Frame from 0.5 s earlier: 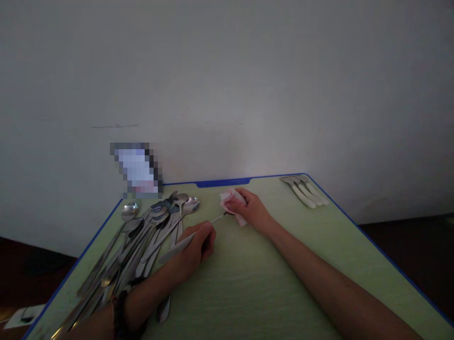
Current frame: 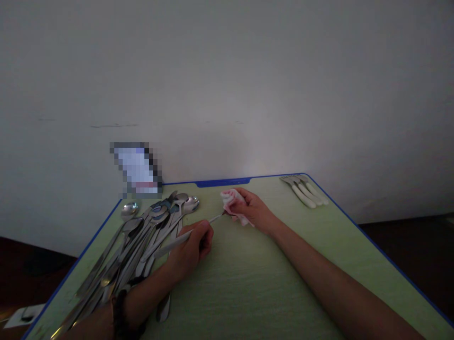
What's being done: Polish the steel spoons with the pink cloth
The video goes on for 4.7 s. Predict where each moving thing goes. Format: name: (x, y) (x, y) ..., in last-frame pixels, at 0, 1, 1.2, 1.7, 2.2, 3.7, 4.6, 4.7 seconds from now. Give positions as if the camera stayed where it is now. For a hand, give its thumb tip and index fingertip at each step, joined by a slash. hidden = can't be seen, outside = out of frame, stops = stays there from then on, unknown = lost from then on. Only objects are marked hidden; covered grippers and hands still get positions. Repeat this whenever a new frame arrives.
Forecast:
long steel spoon: (196, 230) (210, 213) (211, 213) (226, 220) (227, 222) (227, 217) (229, 220) (231, 220)
pink cloth: (234, 204) (242, 196) (244, 197) (249, 191) (246, 190) (240, 195) (242, 194) (245, 191)
left hand: (208, 219)/(207, 242) (177, 212)/(204, 234) (179, 211)/(202, 233) (216, 235)/(219, 252) (222, 237)/(216, 263) (228, 241)/(218, 263) (235, 259)/(219, 261) (233, 251)/(219, 260)
right hand: (228, 208)/(224, 194) (236, 193)/(236, 188) (237, 194)/(238, 187) (247, 180)/(243, 181) (247, 178)/(239, 182) (237, 188)/(232, 198) (242, 183)/(235, 194) (248, 178)/(240, 186)

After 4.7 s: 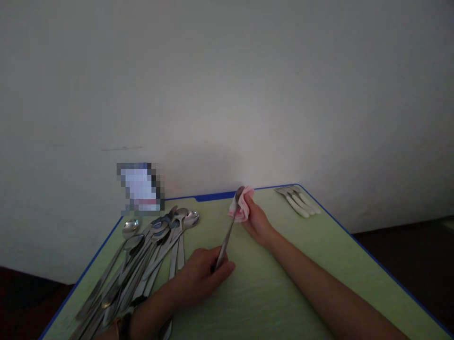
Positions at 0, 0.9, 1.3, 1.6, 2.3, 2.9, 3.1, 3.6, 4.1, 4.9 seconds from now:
pink cloth: (241, 204) (243, 205) (249, 203) (248, 204) (246, 205) (240, 209) (239, 209) (242, 206) (242, 207) (232, 213)
left hand: (233, 263)/(219, 273) (226, 253)/(217, 281) (228, 264)/(218, 281) (228, 265)/(216, 287) (228, 261)/(214, 296) (227, 255)/(216, 293) (227, 253)/(217, 290) (228, 256)/(215, 293) (231, 258)/(219, 287) (227, 250)/(222, 275)
right hand: (244, 192)/(237, 199) (239, 197)/(238, 202) (251, 189)/(247, 199) (246, 191)/(244, 201) (241, 196)/(242, 199) (240, 195)/(235, 201) (240, 194)/(234, 202) (242, 192)/(237, 199) (241, 194)/(236, 201) (233, 202)/(225, 215)

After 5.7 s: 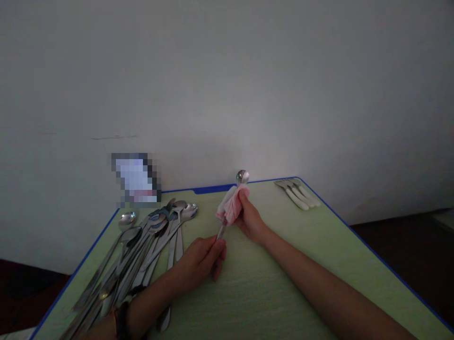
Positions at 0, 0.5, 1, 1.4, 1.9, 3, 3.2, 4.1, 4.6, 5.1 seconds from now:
long steel spoon: (225, 222) (223, 221) (220, 219) (227, 225) (229, 231) (217, 238) (217, 238) stops
pink cloth: (232, 204) (227, 209) (224, 212) (235, 198) (242, 195) (239, 199) (240, 199) (237, 203) stops
left hand: (225, 239)/(222, 262) (225, 240)/(223, 261) (224, 237)/(223, 259) (228, 248)/(225, 272) (228, 268)/(224, 290) (224, 238)/(225, 218) stops
right hand: (239, 187)/(229, 201) (223, 210)/(222, 216) (221, 212)/(220, 223) (233, 192)/(230, 197) (243, 186)/(240, 187) (240, 191)/(232, 191) (240, 191)/(235, 189) (231, 197)/(229, 206) (232, 195)/(231, 206) (229, 199)/(227, 208)

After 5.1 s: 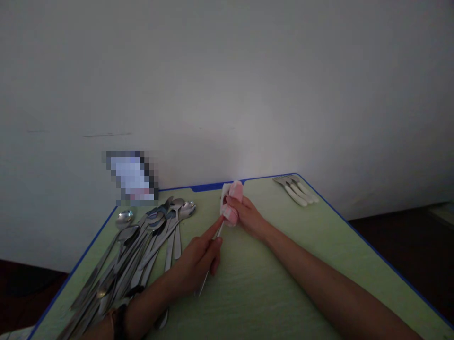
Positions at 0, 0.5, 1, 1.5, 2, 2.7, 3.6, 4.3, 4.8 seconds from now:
left hand: (221, 238)/(224, 216) (223, 240)/(226, 216) (223, 243)/(224, 214) (224, 244)/(226, 216) (224, 245)/(226, 217) (224, 246)/(226, 216) (223, 244)/(215, 211) (224, 243)/(220, 212) (224, 244)/(222, 213)
right hand: (227, 196)/(225, 205) (229, 193)/(227, 199) (227, 196)/(225, 202) (229, 200)/(226, 202) (228, 201)/(226, 203) (225, 199)/(225, 201) (227, 207)/(225, 206) (229, 209)/(225, 206) (230, 199)/(226, 200)

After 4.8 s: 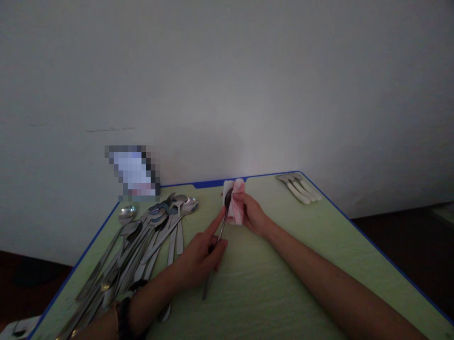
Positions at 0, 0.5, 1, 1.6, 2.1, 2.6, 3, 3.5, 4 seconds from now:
long steel spoon: (219, 240) (219, 240) (219, 240) (224, 231) (222, 229) (222, 234) (221, 230) (223, 233) (230, 235)
pink cloth: (235, 200) (233, 201) (233, 202) (244, 195) (244, 194) (240, 194) (244, 193) (240, 195) (244, 196)
left hand: (226, 241)/(224, 210) (226, 241)/(223, 210) (226, 241)/(222, 210) (225, 239)/(232, 218) (222, 239)/(229, 240) (220, 249)/(230, 250) (220, 242)/(231, 245) (228, 248)/(239, 230) (230, 257)/(246, 243)
right hand: (233, 196)/(228, 197) (230, 194)/(226, 198) (228, 201)/(227, 200) (244, 189)/(244, 188) (255, 178)/(238, 182) (243, 184)/(237, 184) (251, 177)/(244, 182) (246, 179)/(237, 184) (248, 180)/(242, 187)

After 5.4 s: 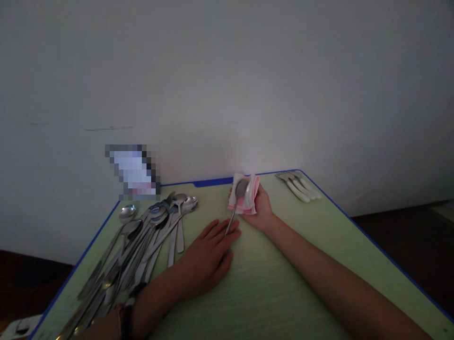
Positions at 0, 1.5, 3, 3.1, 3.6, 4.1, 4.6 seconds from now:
pink cloth: (244, 195) (242, 199) (238, 200) (238, 200) (238, 200) (236, 205) (239, 195)
left hand: (230, 253)/(243, 234) (229, 253)/(244, 242) (228, 254)/(244, 242) (229, 254)/(244, 242) (229, 254)/(244, 243) (229, 256)/(244, 243) (217, 253)/(240, 237)
right hand: (251, 177)/(241, 181) (243, 186)/(237, 190) (239, 190)/(236, 191) (240, 190)/(237, 191) (239, 191)/(235, 191) (235, 199)/(232, 195) (242, 186)/(242, 187)

